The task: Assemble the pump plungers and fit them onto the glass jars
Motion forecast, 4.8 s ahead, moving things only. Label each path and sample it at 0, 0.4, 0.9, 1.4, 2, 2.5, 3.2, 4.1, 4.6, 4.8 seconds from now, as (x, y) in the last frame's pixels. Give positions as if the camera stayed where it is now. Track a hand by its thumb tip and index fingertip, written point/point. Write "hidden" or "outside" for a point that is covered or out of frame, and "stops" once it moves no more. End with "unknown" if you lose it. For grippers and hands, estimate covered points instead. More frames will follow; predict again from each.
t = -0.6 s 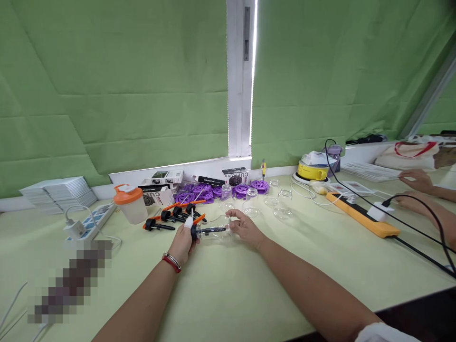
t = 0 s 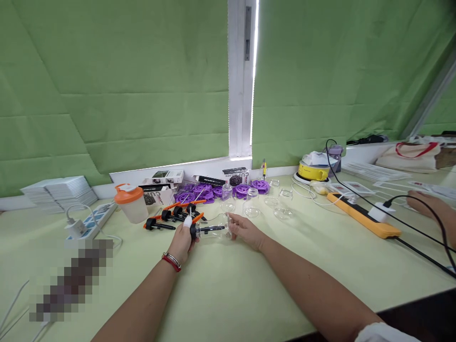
right hand: (229, 224)/(225, 213) (229, 224)/(225, 215) (229, 225)/(226, 216) (230, 220)/(225, 218) (230, 219)/(223, 223) (230, 221)/(225, 213) (230, 222)/(225, 216) (229, 229)/(228, 207) (229, 225)/(225, 211) (230, 220)/(224, 216)

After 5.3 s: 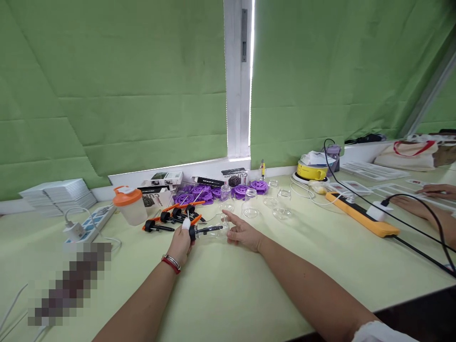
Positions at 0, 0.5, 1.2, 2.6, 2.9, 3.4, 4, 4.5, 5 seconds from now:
right hand: (226, 233)/(224, 210) (229, 220)/(221, 221) (229, 221)/(221, 217) (227, 222)/(224, 227) (228, 221)/(224, 226) (228, 220)/(224, 226) (229, 219)/(225, 226) (229, 218)/(226, 226) (229, 219)/(221, 221)

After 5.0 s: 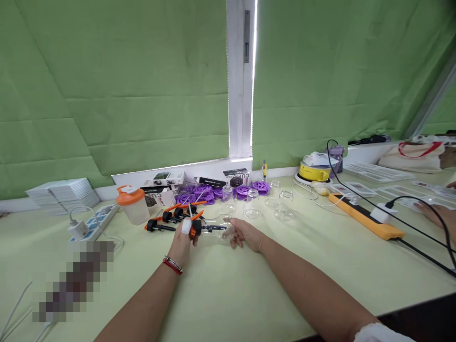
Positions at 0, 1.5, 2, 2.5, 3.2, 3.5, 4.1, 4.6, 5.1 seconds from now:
black and orange pump plunger: (199, 228) (121, 223) (124, 225) stops
clear glass jar: (221, 230) (123, 238) (131, 243) stops
black and orange pump plunger: (193, 210) (193, 210) (193, 210) (197, 215) (207, 217) (205, 219) (198, 224) (204, 226) (203, 226)
clear glass jar: (252, 204) (252, 204) (252, 204) (252, 205) (246, 206) (243, 211) (233, 218) (224, 223) (223, 224)
left hand: (192, 219)/(199, 226) (146, 218)/(110, 216) (208, 230)/(213, 224) (198, 216)/(197, 205) (205, 221)/(207, 215) (204, 225)/(204, 216) (203, 229)/(199, 219) (210, 232)/(206, 221) (210, 233)/(206, 220)
right hand: (230, 219)/(223, 222) (222, 235)/(217, 235) (225, 230)/(222, 225) (247, 215)/(263, 201) (245, 217)/(254, 201) (247, 222)/(247, 202) (251, 223)/(238, 205) (240, 228)/(228, 210) (238, 230)/(226, 212)

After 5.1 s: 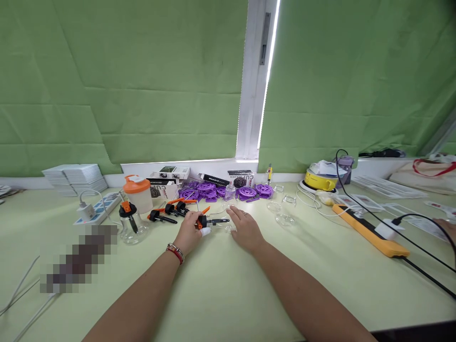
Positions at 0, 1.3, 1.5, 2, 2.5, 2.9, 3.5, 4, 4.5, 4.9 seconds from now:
left hand: (209, 229)/(206, 216) (192, 208)/(197, 224) (193, 209)/(197, 224) (198, 209)/(202, 222) (201, 211)/(202, 222) (195, 208)/(200, 222) stops
right hand: (237, 229)/(227, 211) (224, 237)/(216, 225) (222, 240)/(219, 219) (227, 222)/(228, 213) (234, 214)/(228, 214) (227, 231)/(228, 209) (229, 227)/(229, 207) (229, 225)/(229, 206) (238, 212)/(225, 221) (234, 216)/(227, 220)

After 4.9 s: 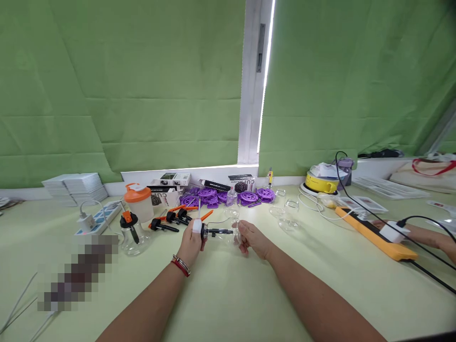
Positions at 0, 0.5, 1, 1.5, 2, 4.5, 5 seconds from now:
black and orange pump plunger: (130, 222) (130, 222) (130, 222) (130, 222) (130, 222) hidden (122, 242)
clear glass jar: (135, 240) (135, 240) (135, 240) (135, 240) (135, 240) hidden (128, 262)
black and orange pump plunger: (207, 231) (202, 231) (206, 231) (202, 230) (205, 231) (130, 219) (130, 219)
clear glass jar: (227, 233) (223, 231) (227, 235) (222, 230) (226, 236) (137, 236) (137, 236)
right hand: (237, 223)/(230, 227) (232, 244)/(229, 214) (238, 223)/(229, 231) (231, 235)/(231, 213) (236, 222)/(229, 231) (227, 231)/(223, 224) (226, 232)/(223, 225)

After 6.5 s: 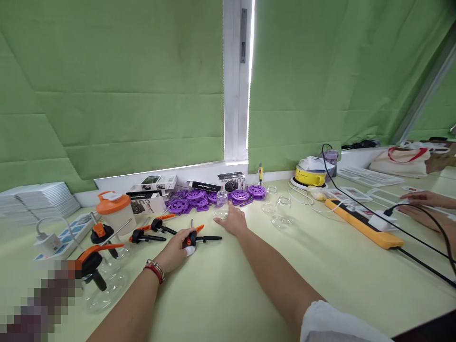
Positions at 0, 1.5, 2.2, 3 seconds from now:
clear glass jar: (222, 205) (216, 233) (211, 236) (214, 239)
left hand: (194, 247)/(198, 230) (203, 244)/(200, 224) (186, 226)/(189, 229) (189, 224)/(191, 239)
right hand: (216, 218)/(227, 205) (228, 238)/(219, 217) (220, 247)/(215, 228) (219, 251)/(218, 220)

